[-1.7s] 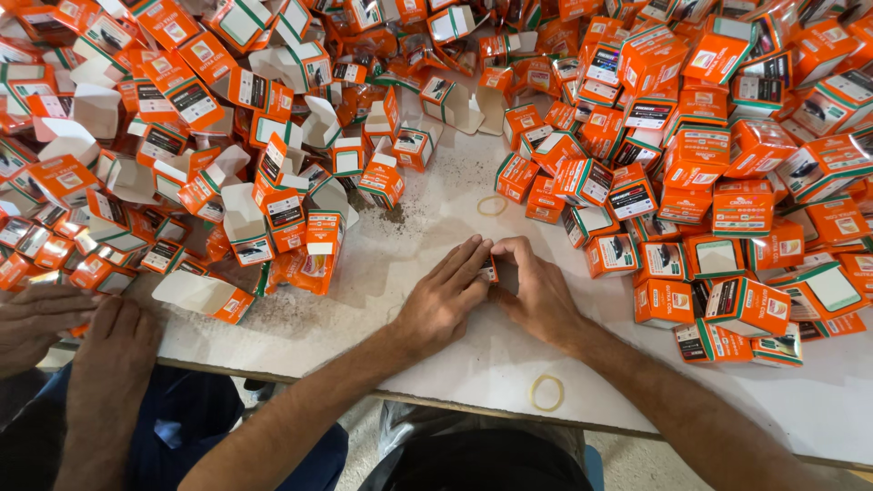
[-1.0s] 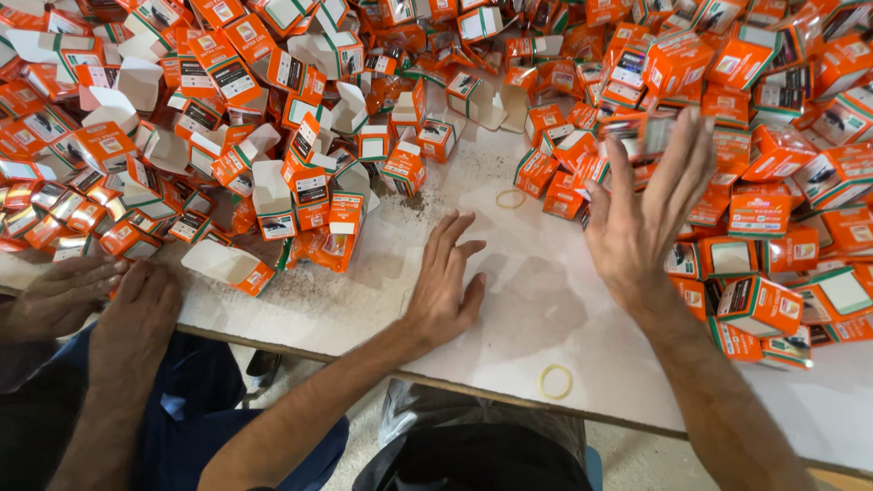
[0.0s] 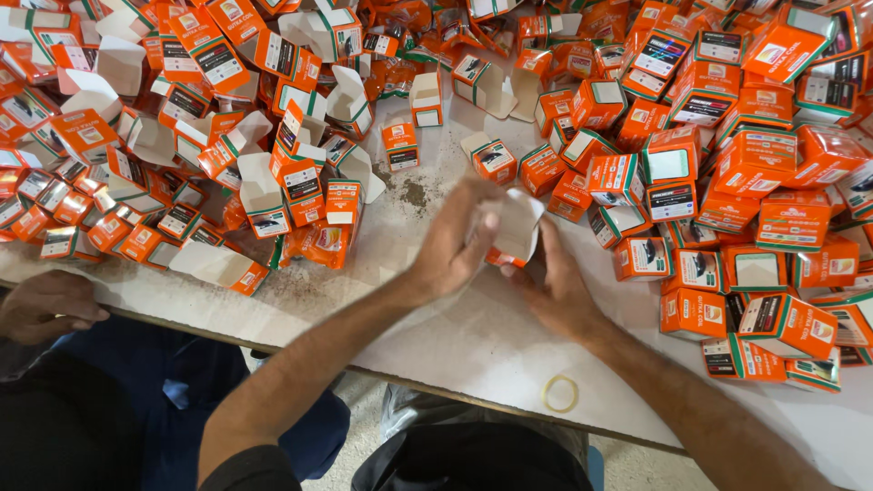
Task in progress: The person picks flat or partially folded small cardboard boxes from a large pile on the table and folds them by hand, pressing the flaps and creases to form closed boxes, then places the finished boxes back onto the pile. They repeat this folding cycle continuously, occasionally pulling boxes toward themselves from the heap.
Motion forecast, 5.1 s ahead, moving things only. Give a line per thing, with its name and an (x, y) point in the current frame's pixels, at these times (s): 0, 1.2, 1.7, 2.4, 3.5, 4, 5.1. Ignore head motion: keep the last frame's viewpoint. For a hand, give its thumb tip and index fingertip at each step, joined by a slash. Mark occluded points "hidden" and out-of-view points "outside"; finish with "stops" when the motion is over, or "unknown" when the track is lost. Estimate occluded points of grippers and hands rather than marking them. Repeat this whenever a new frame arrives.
small orange cardboard box: (513, 229) (498, 245) (501, 274) (500, 257) (500, 254) (491, 254) (672, 118)
orange plastic parts packet: hidden (479, 43) (500, 253) (495, 252) hidden hidden hidden
left hand: (493, 219)/(496, 196) (482, 62)/(476, 10) (478, 277)/(493, 249) (499, 252)/(494, 230) (484, 249)/(492, 221) (486, 277)/(492, 252) (495, 188)/(486, 144)
right hand: (504, 270)/(520, 211) (492, 279)/(504, 230) (510, 283)/(502, 241) (495, 284)/(503, 243) (498, 281)/(509, 250) (497, 280)/(521, 236) (514, 261)/(543, 204)

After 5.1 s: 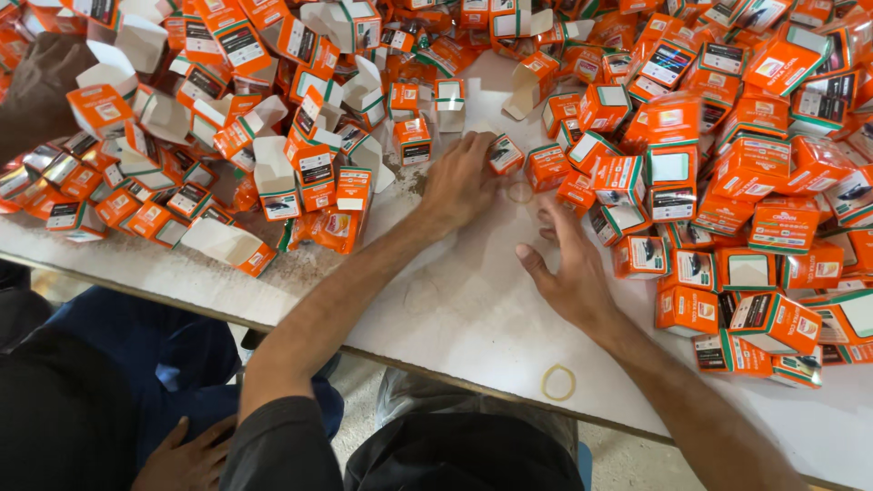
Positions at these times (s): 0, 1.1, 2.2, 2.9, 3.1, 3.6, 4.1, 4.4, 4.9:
small orange cardboard box: (502, 154) (516, 225) (507, 236) (506, 235) (508, 237) (510, 241) (512, 248) (662, 146) hidden
small orange cardboard box: hidden hidden (457, 126) (457, 126) (457, 126) (457, 126) (457, 126) (461, 122) (528, 220)
orange plastic parts packet: hidden (534, 60) (503, 228) (505, 237) hidden hidden hidden hidden hidden
left hand: (503, 181)/(496, 139) (530, 74)/(541, 29) (510, 232)/(497, 204) (504, 227)/(495, 229) (501, 228)/(508, 206) (503, 262)/(516, 245) (505, 266)/(512, 250) (449, 148)/(448, 107) (501, 190)/(527, 162)
right hand: (519, 249)/(548, 197) (508, 256)/(530, 203) (503, 271)/(527, 218) (507, 267)/(514, 232) (508, 267)/(517, 236) (506, 268)/(534, 236) (523, 272)/(520, 245) (580, 194)/(621, 159) (511, 253)/(541, 196)

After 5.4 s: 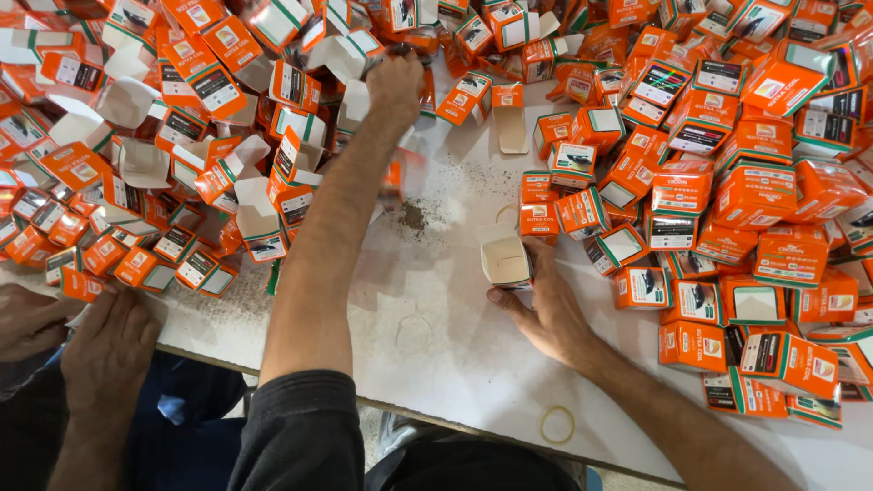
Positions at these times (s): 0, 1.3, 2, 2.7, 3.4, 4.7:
small orange cardboard box: (506, 259) (521, 271) (520, 234) (510, 248) (507, 282) (704, 163)
small orange cardboard box: (400, 172) (386, 218) (386, 218) (386, 218) (386, 218) (506, 287)
orange plastic parts packet: (404, 55) (516, 251) (506, 236) hidden hidden hidden
left hand: (417, 77)/(414, 40) (502, 274)/(513, 261) (517, 254)/(506, 236) (501, 235)/(507, 235) (507, 307)/(511, 279) (478, 329)/(487, 307)
right hand: (491, 294)/(521, 242) (503, 268)/(508, 233) (503, 276)/(503, 245) (505, 267)/(505, 242) (514, 302)/(536, 269) (486, 332)/(496, 264)

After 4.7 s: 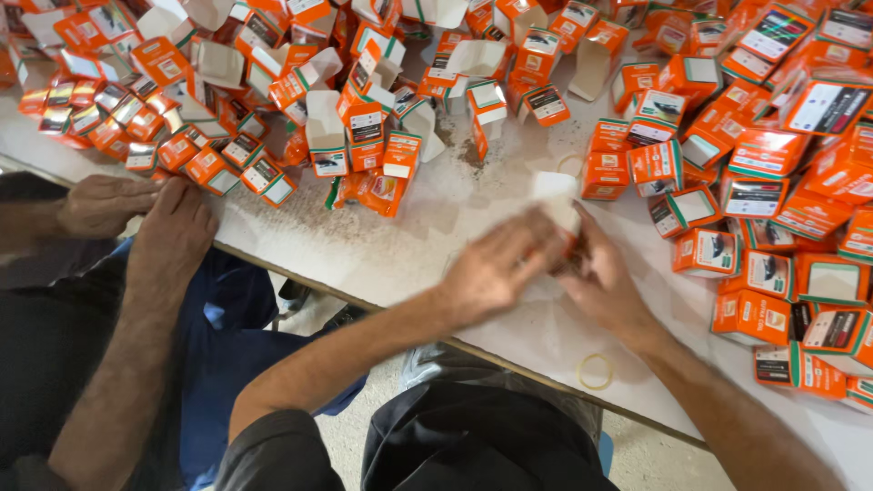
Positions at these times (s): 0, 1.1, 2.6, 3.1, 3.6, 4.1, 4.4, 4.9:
small orange cardboard box: (562, 229) (567, 254) (544, 235) (550, 244) (550, 243) (635, 174) hidden hidden
small orange cardboard box: hidden (494, 164) (494, 164) (494, 164) (494, 164) (494, 164) (532, 168) (568, 219)
orange plastic parts packet: (370, 192) (549, 245) (545, 237) hidden hidden hidden hidden hidden
left hand: (534, 258)/(550, 233) (535, 242)/(535, 227) (528, 214)/(536, 219) (543, 249)/(569, 223) (545, 267)/(548, 251) (507, 221)/(512, 184) (512, 179)/(508, 173) (418, 37)/(425, 27)
right hand: (540, 264)/(559, 200) (552, 263)/(566, 227) (559, 269)/(558, 231) (556, 266)/(580, 236) (549, 265)/(575, 231) (624, 197)/(646, 183) (538, 260)/(603, 181) (541, 245)/(570, 202)

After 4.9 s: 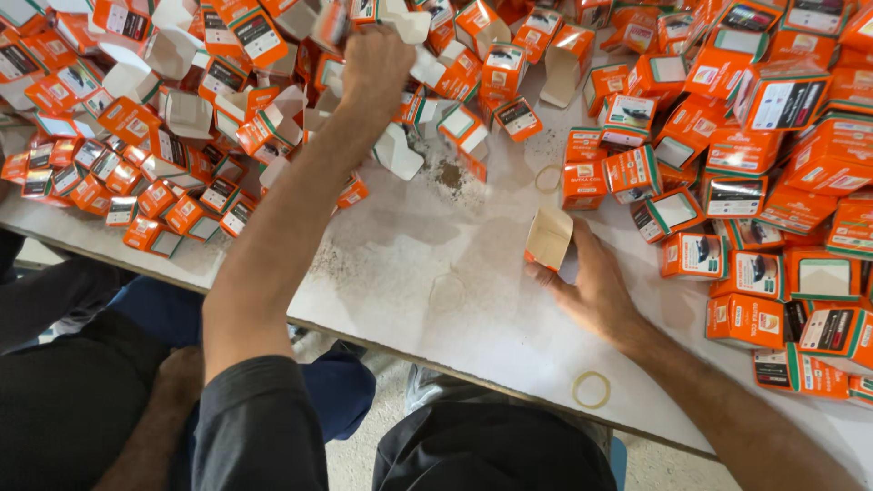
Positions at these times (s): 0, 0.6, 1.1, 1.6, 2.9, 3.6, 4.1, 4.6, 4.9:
orange plastic parts packet: hidden (472, 79) (485, 210) (491, 225) (539, 240) hidden hidden hidden hidden
left hand: (382, 64)/(388, 52) (442, 94)/(445, 59) (463, 245)/(480, 214) (483, 244)/(497, 204) (538, 238)/(547, 224) (529, 263)/(553, 232) (541, 272)/(547, 254) (538, 282)/(545, 264) (521, 280)/(538, 271)
right hand: (525, 268)/(551, 220) (527, 270)/(558, 218) (525, 275)/(553, 220) (529, 284)/(556, 235) (547, 281)/(547, 236) (540, 280)/(564, 244) (540, 277)/(572, 241) (539, 277)/(570, 237) (535, 282)/(560, 234)

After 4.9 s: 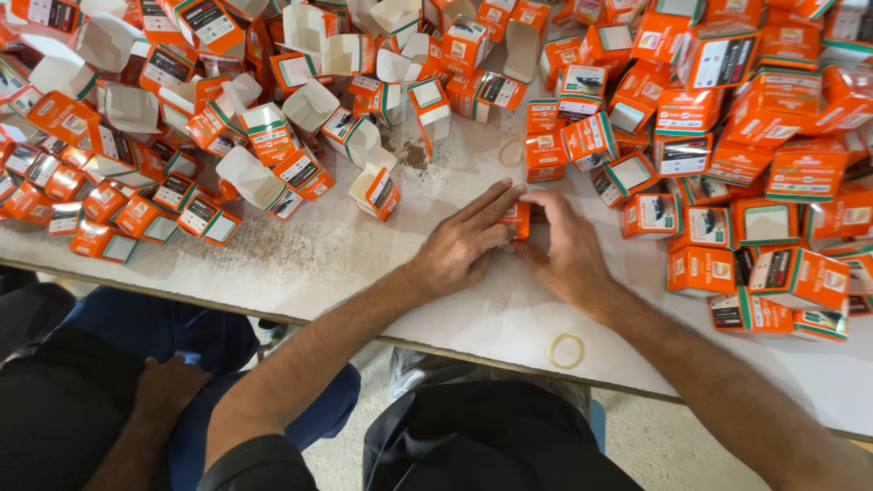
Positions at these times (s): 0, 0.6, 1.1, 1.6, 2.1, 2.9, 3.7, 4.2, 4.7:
small orange cardboard box: (375, 191) (367, 191) (533, 207) (529, 215) (501, 213) (501, 224) (500, 220) (493, 223) (492, 220)
orange plastic parts packet: hidden hidden hidden outside outside (501, 214) (497, 219) (490, 223) (490, 215)
left hand: (493, 246)/(508, 235) (391, 192)/(354, 152) (513, 243)/(510, 166) (601, 8)/outside (525, 47)/(507, 4) (517, 250)/(508, 203) (502, 228)/(501, 203) (487, 228)/(469, 192) (480, 223)/(486, 213)
right hand: (506, 247)/(526, 197) (535, 204)/(559, 155) (524, 223)/(527, 174) (505, 236)/(526, 179) (505, 244)/(515, 186) (508, 252)/(513, 199) (492, 253)/(515, 199) (488, 260)/(514, 201) (500, 257)/(500, 219)

